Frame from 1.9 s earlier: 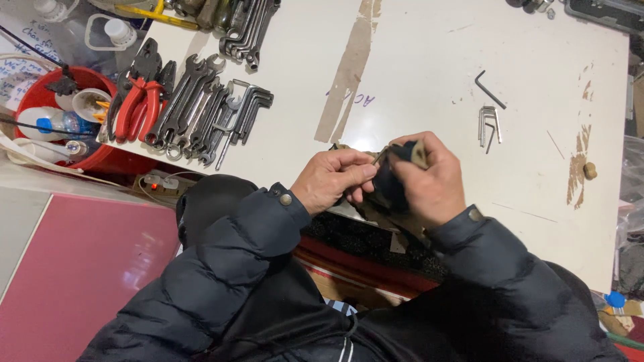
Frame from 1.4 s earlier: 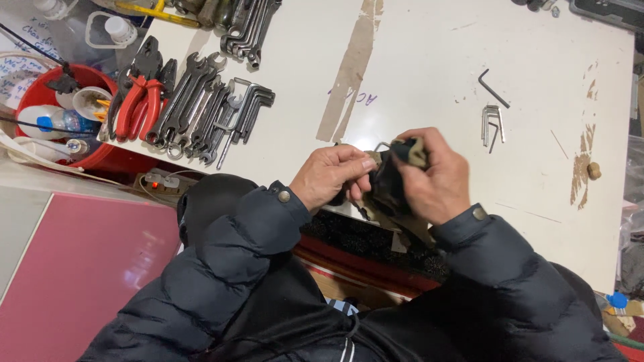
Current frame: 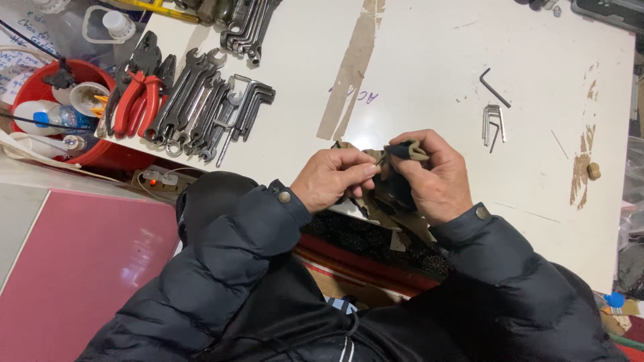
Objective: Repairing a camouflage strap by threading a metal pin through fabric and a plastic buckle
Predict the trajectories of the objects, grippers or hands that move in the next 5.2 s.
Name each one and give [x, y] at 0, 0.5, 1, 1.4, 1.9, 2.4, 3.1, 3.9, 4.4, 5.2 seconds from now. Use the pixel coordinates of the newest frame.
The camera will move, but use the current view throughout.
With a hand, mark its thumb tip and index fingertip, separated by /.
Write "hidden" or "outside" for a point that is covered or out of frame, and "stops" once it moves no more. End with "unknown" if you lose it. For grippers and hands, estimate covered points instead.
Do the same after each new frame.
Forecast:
left hand: [373, 168]/[379, 166] [366, 160]/[373, 155] [372, 168]/[381, 172] [377, 178]/[383, 185] [379, 179]/[384, 188] [372, 171]/[374, 179] [373, 170]/[379, 175] [371, 158]/[376, 169] [374, 167]/[382, 168] [370, 172]/[377, 167]
right hand: [394, 158]/[393, 141] [391, 162]/[393, 144] [382, 157]/[392, 137] [393, 148]/[404, 126] [382, 153]/[386, 135] [379, 153]/[381, 145] [394, 151]/[393, 152] [382, 156]/[386, 144] [385, 160]/[398, 141] [377, 165]/[395, 146]

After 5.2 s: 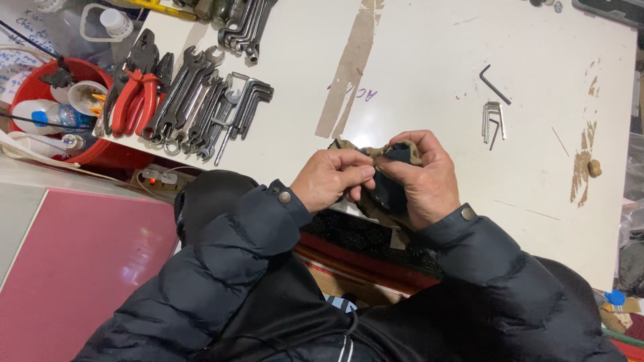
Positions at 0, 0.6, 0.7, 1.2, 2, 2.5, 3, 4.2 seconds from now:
small metal hex key: [378, 149] [375, 145] [373, 145] [358, 129] hidden hidden hidden hidden
left hand: [370, 170]/[377, 165] [368, 161]/[373, 160] [368, 160]/[373, 160] [354, 146]/[359, 147] [374, 166]/[381, 168] [371, 169]/[376, 165] stops
right hand: [377, 163]/[395, 144] [379, 150]/[387, 145] [386, 144]/[391, 138] [382, 172]/[391, 124] [385, 154]/[399, 127] [382, 152]/[388, 139] [384, 155]/[397, 125] [381, 151]/[384, 144]

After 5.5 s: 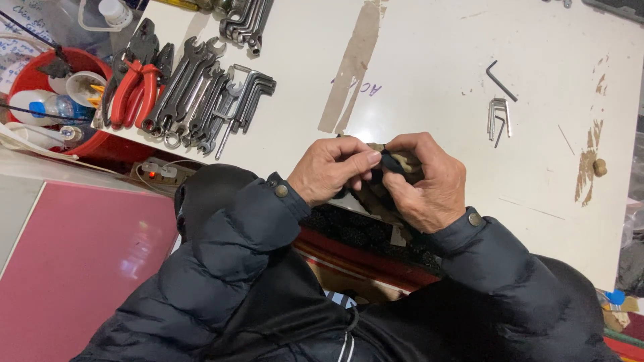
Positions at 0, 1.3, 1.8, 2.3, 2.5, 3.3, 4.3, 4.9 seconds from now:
small metal hex key: hidden [376, 151] [380, 158] [380, 159] [382, 161] [382, 160] [369, 173] [371, 171]
left hand: [375, 156]/[378, 162] [366, 146]/[369, 156] [373, 155]/[373, 166] [371, 150]/[375, 159] [375, 162]/[378, 168] [372, 158]/[377, 164] [373, 161]/[368, 175] [373, 168]/[371, 179]
right hand: [392, 168]/[390, 149] [387, 164]/[393, 149] [386, 165]/[390, 149] [384, 166]/[392, 150] [386, 165]/[392, 148] [384, 168]/[390, 149] [377, 183]/[375, 170] [375, 185]/[382, 164]

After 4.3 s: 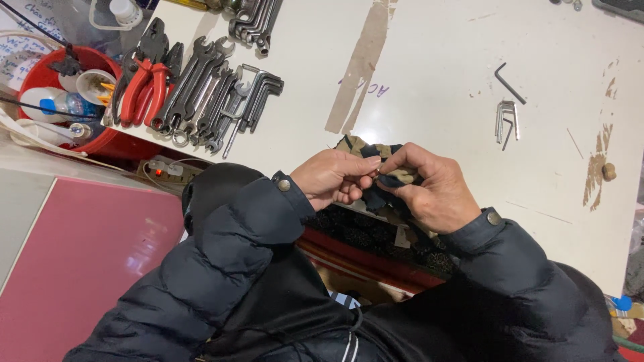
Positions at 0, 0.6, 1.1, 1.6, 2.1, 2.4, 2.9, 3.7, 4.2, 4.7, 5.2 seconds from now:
camouflage cloth: [387, 193] [389, 191] [394, 191] [393, 194] [393, 192] [394, 190] [393, 189] [395, 188] [390, 186] [403, 184] [408, 177]
small metal hex key: [375, 173] [378, 172] [379, 170] [380, 176] [380, 170] [381, 169] [382, 167] [387, 163] [372, 163] [370, 148] [367, 137]
left hand: [379, 161]/[374, 175] [380, 168]/[378, 179] [376, 160]/[374, 169] [381, 165]/[383, 165] [376, 156]/[378, 165] [385, 165]/[383, 162] [380, 154]/[380, 161] [381, 155]/[381, 162] [371, 145]/[373, 159] [385, 155]/[390, 154] [374, 143]/[383, 153]
right hand: [383, 183]/[382, 170] [381, 185]/[388, 165] [392, 181]/[398, 164] [388, 182]/[393, 161] [388, 178]/[398, 162] [390, 175]/[398, 161] [385, 174]/[396, 153] [391, 164]/[400, 149] [388, 165]/[396, 152] [389, 159]/[398, 145] [419, 134]/[431, 127]

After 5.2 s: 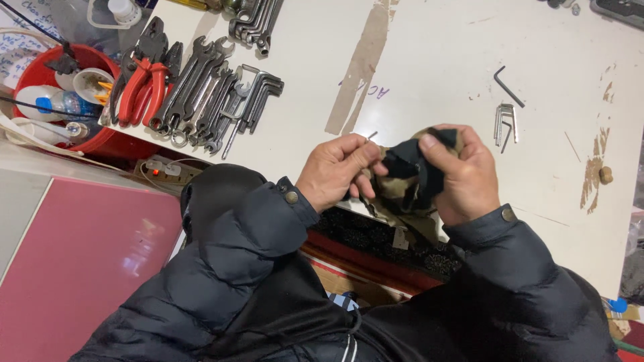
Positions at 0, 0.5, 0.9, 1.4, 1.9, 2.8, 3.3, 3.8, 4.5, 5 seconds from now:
camouflage cloth: [409, 179] [386, 186] [412, 177] [389, 180] [390, 180] [387, 179] [391, 179] [390, 180] [385, 183] [383, 181]
small metal hex key: [368, 139] [382, 147] [393, 153] hidden hidden hidden hidden [385, 173] [384, 181] [381, 186]
left hand: [375, 145]/[384, 155] [381, 171]/[385, 179] [386, 167]/[396, 154] [370, 180]/[383, 181] [378, 174]/[389, 174] [378, 177]/[384, 183] [379, 167]/[384, 175] [380, 162]/[385, 167] [380, 173]/[384, 177] [379, 177]/[383, 182]
right hand: [421, 136]/[432, 129] [379, 165]/[383, 149] [436, 131]/[438, 123] [392, 163]/[387, 146] [400, 163]/[391, 153] [401, 162]/[394, 154] [405, 163]/[402, 155] [403, 160]/[394, 143] [392, 170]/[386, 151] [388, 171]/[379, 151]

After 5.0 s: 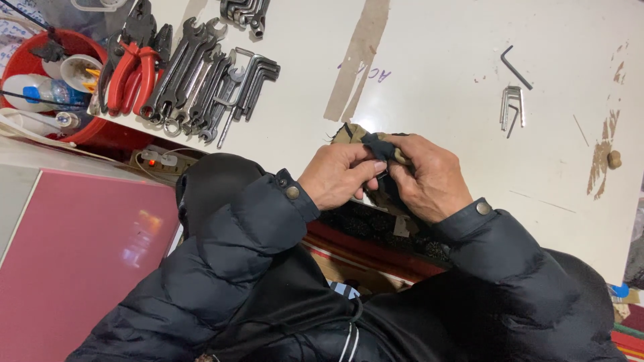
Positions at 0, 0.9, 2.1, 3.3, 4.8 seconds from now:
camouflage cloth: [384, 169] [378, 165] [374, 161] [406, 165] [390, 170]
small metal hex key: [382, 174] hidden hidden hidden [372, 130]
left hand: [380, 165]/[384, 170] [377, 171]/[373, 178] [381, 168]/[375, 171] [374, 157]/[383, 162] [368, 145]/[379, 137]
right hand: [390, 158]/[380, 138] [391, 160]/[379, 139] [389, 161]/[378, 140] [427, 127]/[423, 107] [379, 193]/[391, 154]

